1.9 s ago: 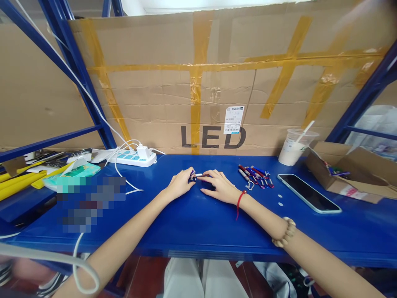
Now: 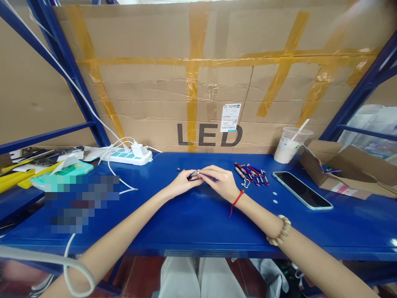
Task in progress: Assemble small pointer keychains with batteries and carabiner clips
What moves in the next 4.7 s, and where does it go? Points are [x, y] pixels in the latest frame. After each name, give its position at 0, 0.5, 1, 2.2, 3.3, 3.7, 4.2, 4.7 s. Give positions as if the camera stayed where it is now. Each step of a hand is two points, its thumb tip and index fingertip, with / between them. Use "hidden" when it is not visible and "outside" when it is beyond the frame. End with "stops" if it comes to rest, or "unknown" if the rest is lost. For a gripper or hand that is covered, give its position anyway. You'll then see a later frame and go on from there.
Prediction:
purple pointer barrel: [193, 176] [193, 177] [180, 165] [190, 172] [188, 170] [182, 162] [187, 166] [194, 172]
left hand: [206, 179]/[195, 181] [205, 181]/[197, 181] [188, 165]/[182, 168] [197, 175]/[193, 177] [196, 170]/[192, 174] [187, 159]/[189, 168] [195, 164]/[196, 166] [203, 173]/[205, 171]
right hand: [202, 175]/[197, 174] [201, 176]/[197, 176] [205, 174]/[207, 174] [208, 172]/[202, 170] [212, 162]/[208, 161] [205, 171]/[209, 169] [209, 165]/[206, 166] [205, 170]/[203, 172]

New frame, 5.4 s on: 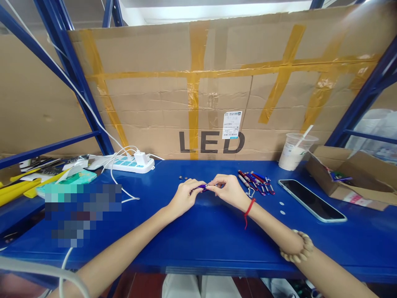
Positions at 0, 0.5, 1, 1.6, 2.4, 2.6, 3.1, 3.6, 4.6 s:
purple pointer barrel: [200, 187] [201, 188] [202, 187] [192, 181] [183, 168] [182, 170] [180, 170] [184, 173] [193, 179]
left hand: [203, 186]/[209, 187] [203, 187]/[210, 186] [205, 187]/[210, 187] [203, 178]/[207, 178] [189, 175]/[188, 169] [189, 175]/[185, 172] [188, 174]/[184, 174] unknown
right hand: [206, 186]/[207, 189] [202, 186]/[208, 192] [203, 184]/[212, 193] [213, 167]/[214, 179] [215, 180]/[212, 180] [216, 180]/[212, 179] [209, 189]/[208, 187] [206, 191]/[206, 189] [205, 180]/[203, 181]

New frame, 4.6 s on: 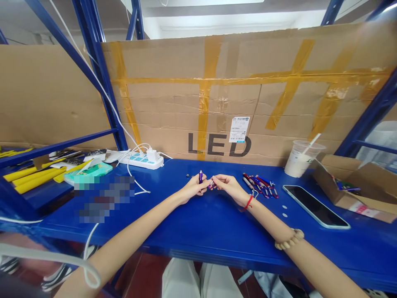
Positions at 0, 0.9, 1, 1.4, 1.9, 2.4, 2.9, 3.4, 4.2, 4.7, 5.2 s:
purple pointer barrel: [200, 176] [198, 174] [198, 175] [199, 174] [198, 174] [200, 177] [202, 176] [208, 177] [201, 181] [206, 187] [232, 179]
purple end cap with carabiner clip: [212, 185] [207, 185] [207, 185] [212, 189] [215, 185] [214, 186] [212, 175] [212, 176] [217, 180] hidden hidden
left hand: [214, 179]/[202, 181] [212, 177]/[201, 178] [212, 176]/[200, 179] [212, 174]/[202, 180] [210, 175]/[199, 178] [210, 178]/[200, 182] [210, 175]/[205, 181] [211, 178]/[212, 185] [211, 180]/[210, 179] [207, 178]/[205, 176] [192, 168]/[192, 163]
right hand: [212, 178]/[209, 180] [208, 180]/[205, 178] [206, 183]/[204, 182] [207, 181]/[203, 179] [206, 186]/[202, 181] [208, 185]/[206, 188] [214, 176]/[208, 177] [214, 176]/[206, 173] [210, 182]/[207, 171] [210, 182]/[214, 195] [235, 181]/[238, 183]

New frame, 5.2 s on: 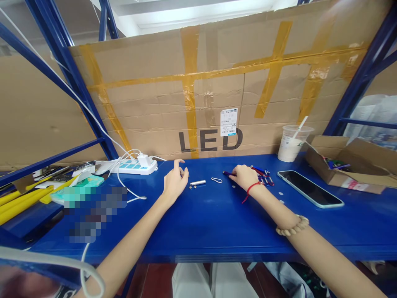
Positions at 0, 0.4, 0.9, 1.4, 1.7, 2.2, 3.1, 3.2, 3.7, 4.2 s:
silver pointer barrel: [198, 183] [198, 183] [199, 184] [191, 170] [184, 172] [188, 178] [196, 183] [197, 183] [189, 178] [195, 183]
silver carabiner clip with end cap: [216, 180] [216, 180] [216, 180] [216, 178] [218, 178] [217, 178] [210, 186] stops
left hand: [186, 169]/[185, 163] [184, 173]/[182, 167] [197, 180]/[197, 174] [189, 173]/[191, 172] [185, 172]/[185, 171] [192, 186]/[190, 180] [204, 188]/[199, 184] [204, 188]/[199, 184] [199, 185]/[191, 178] [204, 184]/[197, 186]
right hand: [231, 174]/[234, 176] [238, 175]/[240, 174] [233, 162]/[231, 163] [215, 173]/[213, 175] [213, 176]/[211, 178] [213, 177]/[210, 179] [205, 190]/[202, 189] [205, 190]/[202, 188] [205, 190]/[204, 190] [206, 190]/[206, 190]

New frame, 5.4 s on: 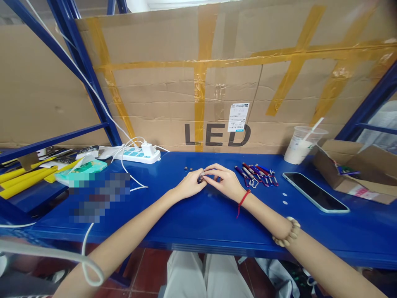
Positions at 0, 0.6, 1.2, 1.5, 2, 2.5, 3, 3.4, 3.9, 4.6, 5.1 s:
silver pointer barrel: [201, 178] [187, 164] [196, 172] [195, 173] [200, 177] [199, 177] [197, 176] [181, 165] [186, 169] [192, 170] [195, 171]
left hand: [206, 179]/[208, 177] [193, 165]/[190, 167] [205, 172]/[197, 178] [205, 171]/[197, 178] [202, 175]/[199, 182] [203, 178]/[201, 187] [202, 176]/[198, 184] [186, 167]/[185, 165] [187, 171]/[192, 165] [205, 170]/[205, 171] [208, 169]/[209, 172]
right hand: [205, 177]/[203, 176] [204, 185]/[200, 179] [202, 187]/[201, 186] [203, 187]/[203, 186] [207, 175]/[204, 175] [206, 177]/[201, 177] [205, 177]/[201, 176] [218, 165]/[213, 164] [214, 169]/[209, 169] [209, 174]/[205, 169] [209, 172]/[207, 173]

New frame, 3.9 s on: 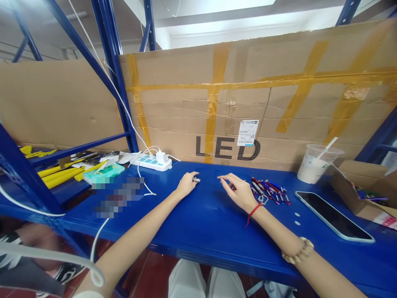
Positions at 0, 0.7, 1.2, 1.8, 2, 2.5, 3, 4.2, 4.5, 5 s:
silver pointer barrel: [195, 179] [202, 180] [204, 181] [210, 185] [210, 185] [209, 184] [192, 170] [201, 178] [203, 181] [204, 180]
silver carabiner clip with end cap: [231, 185] [225, 186] [227, 187] [226, 187] [225, 188] [227, 186] [231, 186] [225, 189] [220, 193] [220, 193]
left hand: [196, 181]/[201, 175] [214, 181]/[214, 182] [217, 180]/[218, 183] [215, 186]/[218, 189] [215, 185]/[215, 192] [215, 184]/[219, 186] [196, 166]/[198, 173] [215, 189]/[204, 180] [216, 192]/[206, 183] [216, 189]/[207, 183]
right hand: [223, 181]/[218, 180] [218, 185]/[214, 180] [218, 184]/[216, 184] [218, 184]/[215, 184] [218, 185]/[214, 184] [217, 183]/[216, 183] [226, 186]/[228, 186] [217, 192]/[215, 187] [216, 196]/[214, 195] [215, 197]/[214, 195]

